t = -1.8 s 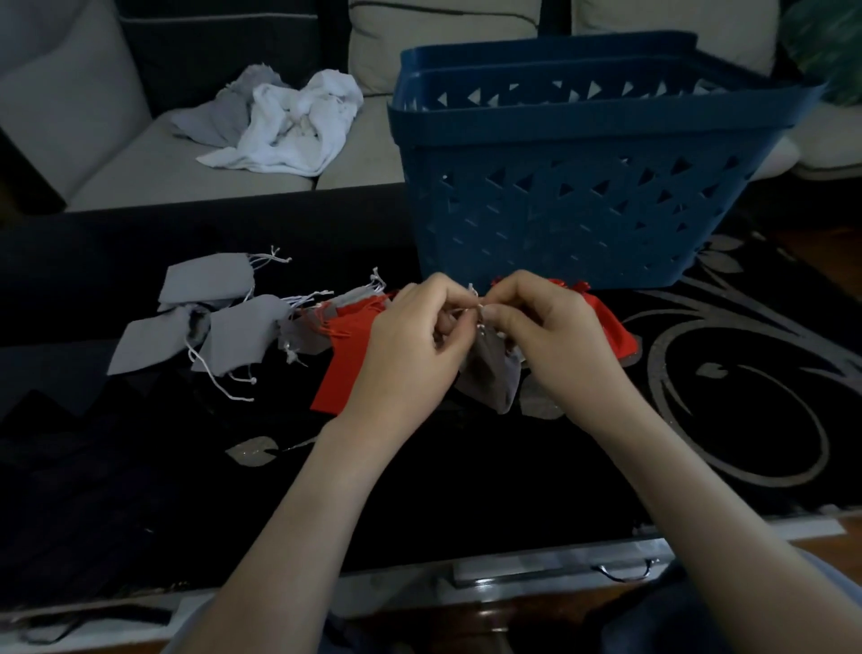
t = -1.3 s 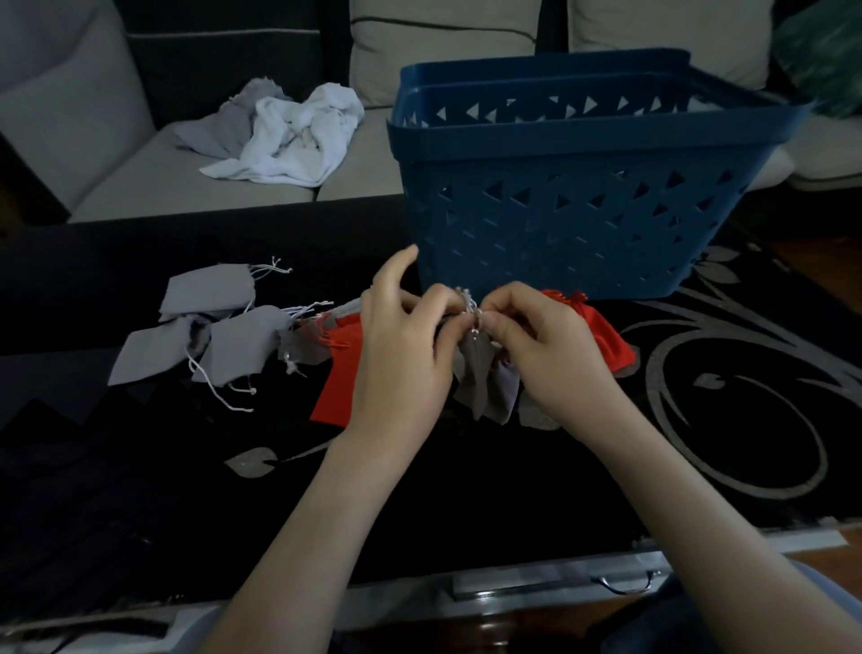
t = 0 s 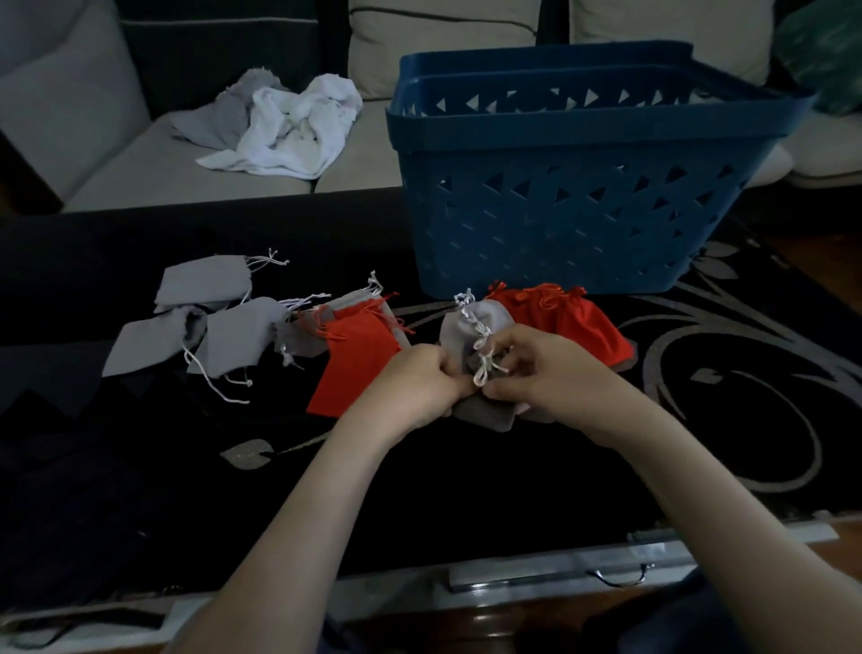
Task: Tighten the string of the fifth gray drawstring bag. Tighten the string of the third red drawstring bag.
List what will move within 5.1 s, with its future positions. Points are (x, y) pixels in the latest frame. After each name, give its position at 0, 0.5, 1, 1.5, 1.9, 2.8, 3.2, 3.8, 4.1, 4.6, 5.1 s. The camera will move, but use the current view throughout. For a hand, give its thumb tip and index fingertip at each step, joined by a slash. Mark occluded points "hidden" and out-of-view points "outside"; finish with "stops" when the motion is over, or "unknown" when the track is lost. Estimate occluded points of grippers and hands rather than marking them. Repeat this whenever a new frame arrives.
gray drawstring bag: (488, 405) (481, 411) (475, 418) stops
red drawstring bag: (353, 359) (353, 359) (351, 365) (309, 384) (328, 373) (389, 337) (424, 317) (360, 354) (350, 372) (394, 351) (408, 335)
left hand: (482, 377)/(464, 390) (472, 376)/(446, 386) (349, 353)/(331, 318) (366, 340)/(371, 345) (357, 289)/(393, 305) (359, 274)/(389, 279) (342, 289)/(336, 280) (372, 292)/(388, 320) (346, 292)/(366, 319) (328, 306)/(348, 322) (318, 286)/(341, 306)
right hand: (479, 390)/(476, 358) (492, 351)/(502, 318) (397, 375)/(390, 338) (391, 341)/(402, 340) (425, 315)/(404, 318) (464, 302)/(461, 283) (488, 289)/(493, 266) (425, 306)/(444, 260) (414, 322)/(450, 243) (451, 297)/(504, 226) (463, 285)/(507, 237)

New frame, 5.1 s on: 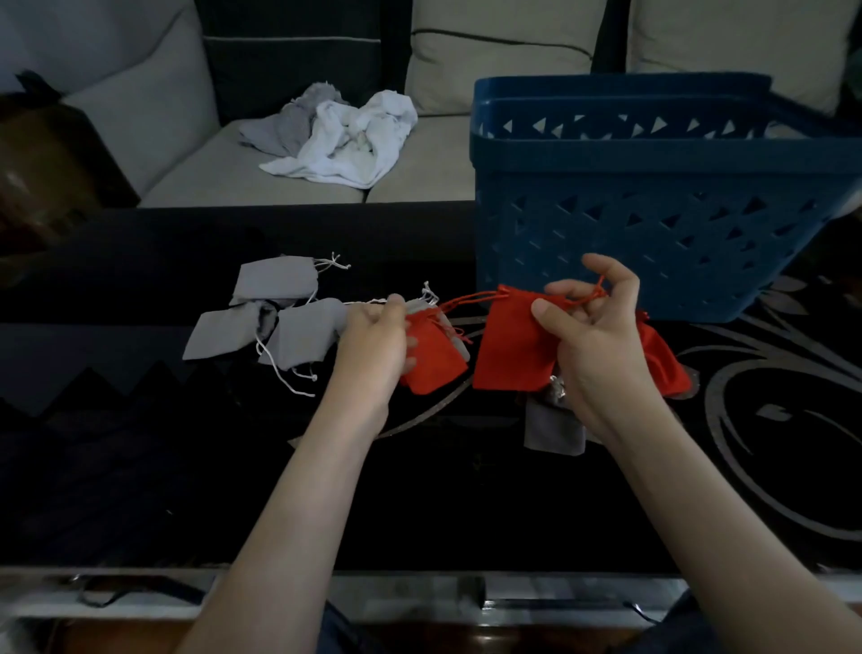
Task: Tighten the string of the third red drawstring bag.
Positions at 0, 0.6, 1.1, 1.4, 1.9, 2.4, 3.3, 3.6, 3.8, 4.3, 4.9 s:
red drawstring bag: (516, 342) (489, 366) (455, 367) (440, 349) (463, 417) (491, 460) (470, 435) (482, 408) (479, 397) (517, 393) (499, 418)
left hand: (393, 291)/(410, 311) (446, 303)/(479, 323) (423, 287)/(447, 297) (381, 281)/(403, 297) (438, 297)/(469, 327) (502, 393)/(493, 411) (478, 325)/(494, 368) (484, 317)/(494, 346) (476, 301)/(498, 322) (478, 327)/(488, 319) (486, 319)/(485, 313)
right hand: (534, 299)/(583, 256) (495, 327)/(542, 278) (510, 314)/(496, 310) (536, 313)/(520, 298) (506, 304)/(509, 314) (467, 339)/(486, 346) (515, 312)/(516, 329) (493, 323)/(487, 303) (473, 349)/(478, 306) (498, 340)/(499, 300) (487, 332)/(466, 329)

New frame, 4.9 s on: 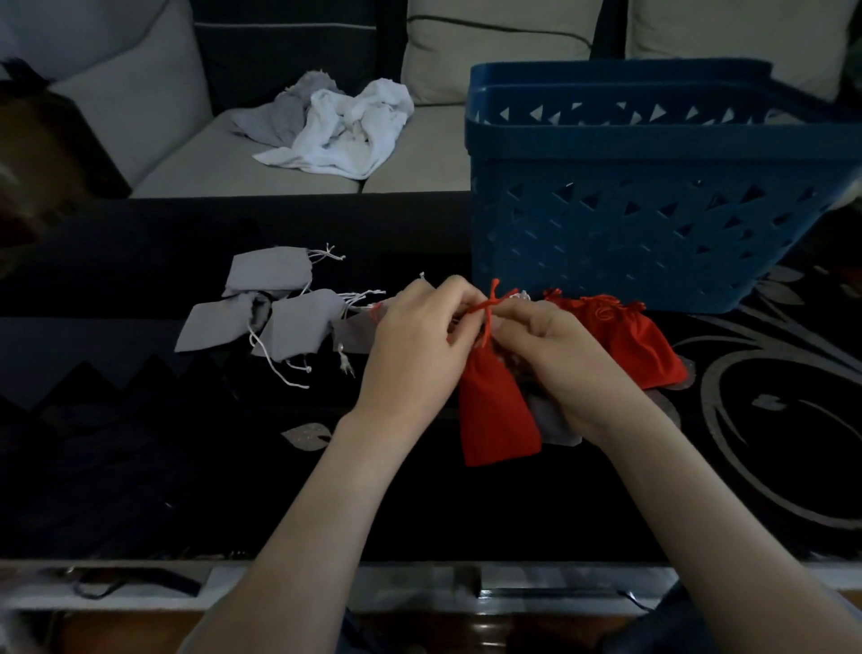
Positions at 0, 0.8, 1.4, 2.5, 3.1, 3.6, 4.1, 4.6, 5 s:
red drawstring bag: (494, 409) (506, 331) (459, 363) (471, 378) (500, 387) (462, 362) (477, 393) (487, 393) (489, 395)
left hand: (481, 309)/(480, 303) (440, 292)/(452, 309) (461, 287)/(478, 296) (493, 295)/(486, 316) (506, 314)/(492, 330) (465, 291)/(491, 285) (499, 313)/(508, 320) (503, 307)/(518, 319) (517, 314)/(516, 327)
right hand: (482, 322)/(461, 320) (569, 266)/(581, 287) (470, 332)/(458, 329) (481, 316)/(495, 315) (495, 293)/(481, 297) (492, 321)/(486, 344) (532, 309)/(508, 331) (511, 328)/(511, 293) (512, 328)/(504, 323)

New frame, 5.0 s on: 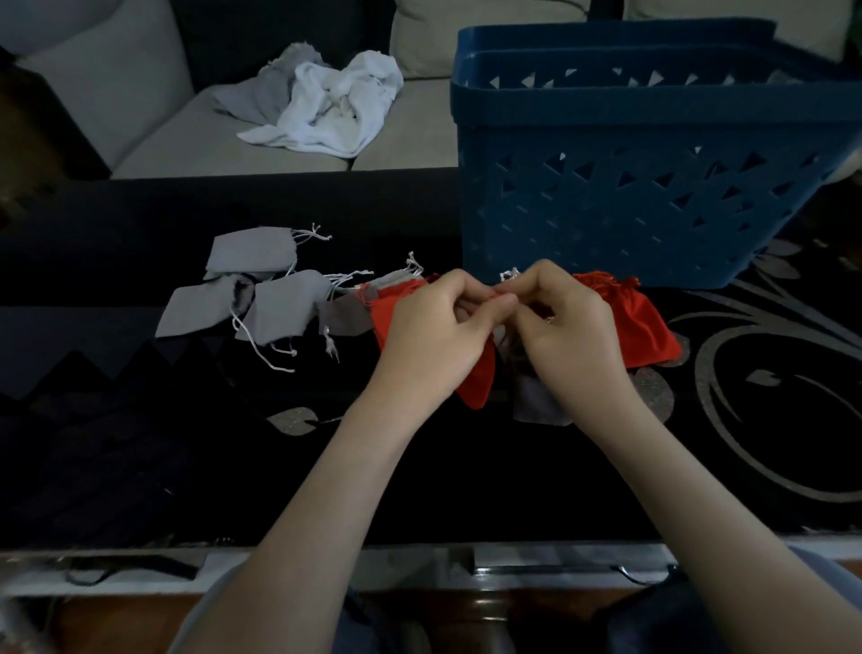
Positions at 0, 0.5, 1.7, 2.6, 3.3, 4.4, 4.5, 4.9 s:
red drawstring bag: (478, 375) (486, 368) (478, 363) (526, 369) (497, 377) (523, 356) (525, 360) (537, 359)
left hand: (507, 291)/(505, 304) (487, 291)/(503, 306) (499, 284)/(509, 287) (519, 283)/(520, 286) (495, 319)/(499, 317) (512, 293)/(517, 282) (516, 293)/(521, 282) (530, 284)/(537, 276)
right hand: (501, 306)/(492, 300) (497, 296)/(494, 294) (494, 310)/(490, 298) (514, 290)/(512, 309) (498, 324)/(502, 332) (517, 300)/(496, 290) (522, 296)/(506, 288) (532, 287)/(528, 289)

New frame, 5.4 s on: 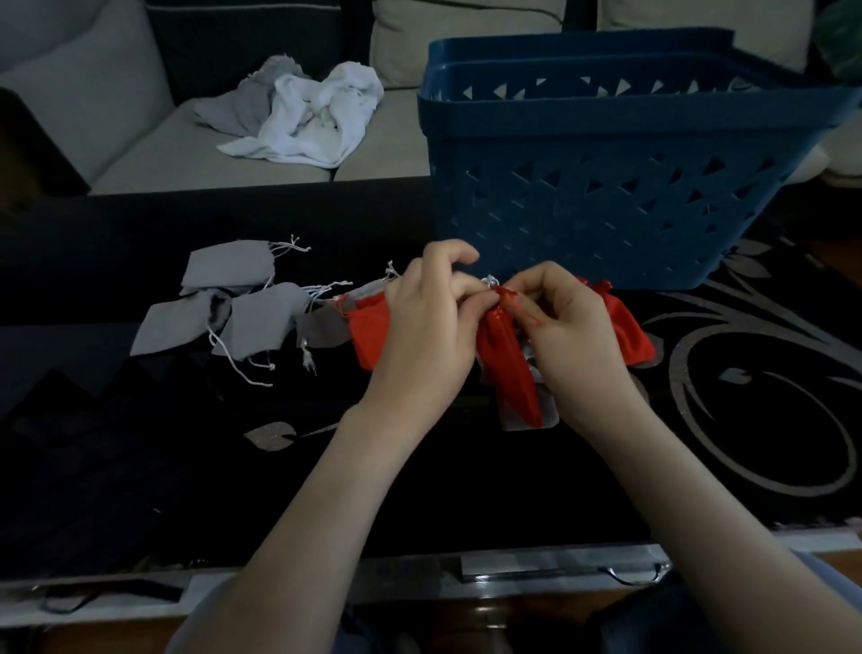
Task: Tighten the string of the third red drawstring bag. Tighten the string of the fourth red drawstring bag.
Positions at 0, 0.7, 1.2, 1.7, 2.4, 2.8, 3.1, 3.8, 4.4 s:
red drawstring bag: (508, 365) (539, 355) (586, 345) (646, 347) (642, 352) stops
red drawstring bag: (369, 330) (369, 330) (369, 330) (369, 330) (369, 330) (365, 323) (404, 332) (537, 320) (559, 336)
left hand: (496, 286)/(481, 254) (494, 287)/(481, 302) (581, 325)/(573, 339) (626, 377)/(593, 318) (469, 344)/(453, 287) (384, 339)/(387, 330) (455, 345)/(454, 349) (472, 257)/(521, 281) (462, 260)/(504, 268)
right hand: (502, 291)/(500, 297) (527, 286)/(525, 295) (581, 277)/(576, 287) (634, 327)/(642, 291) (521, 343)/(513, 292) (414, 333)/(414, 313) (438, 292)/(431, 319) (536, 281)/(511, 259) (567, 278)/(552, 268)

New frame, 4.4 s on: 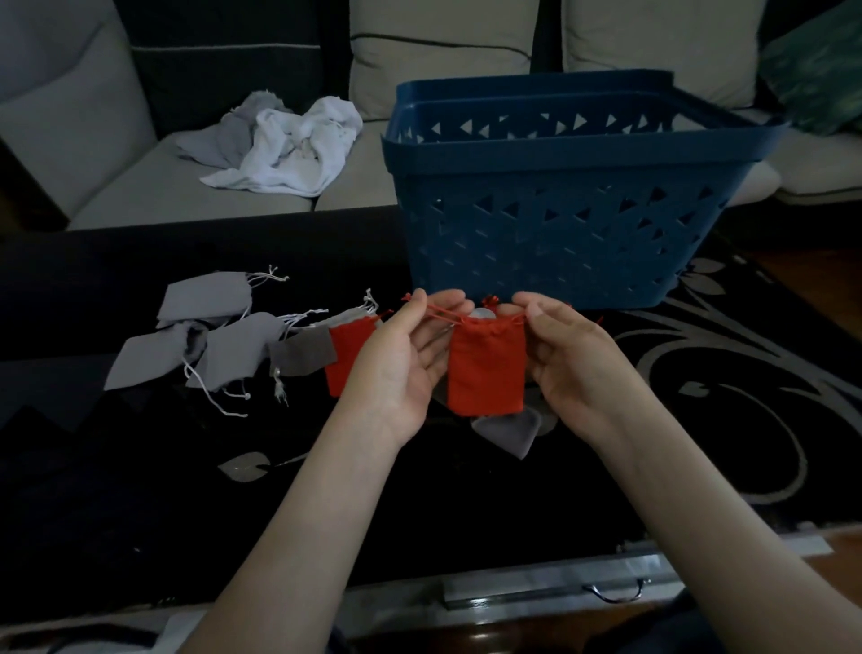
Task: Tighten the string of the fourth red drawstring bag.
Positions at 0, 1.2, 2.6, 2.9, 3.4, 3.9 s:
red drawstring bag: (486, 365) (492, 418) (499, 389) (484, 399) (479, 395) (472, 376)
left hand: (426, 289)/(465, 295) (494, 343)/(516, 376) (454, 325)/(463, 317) (456, 312)/(458, 307) (446, 310)/(453, 304) (441, 295)/(461, 292)
right hand: (526, 302)/(511, 294) (448, 326)/(447, 324) (469, 327)/(469, 300) (476, 316)/(444, 311) (451, 331)/(442, 339) (490, 284)/(472, 315)

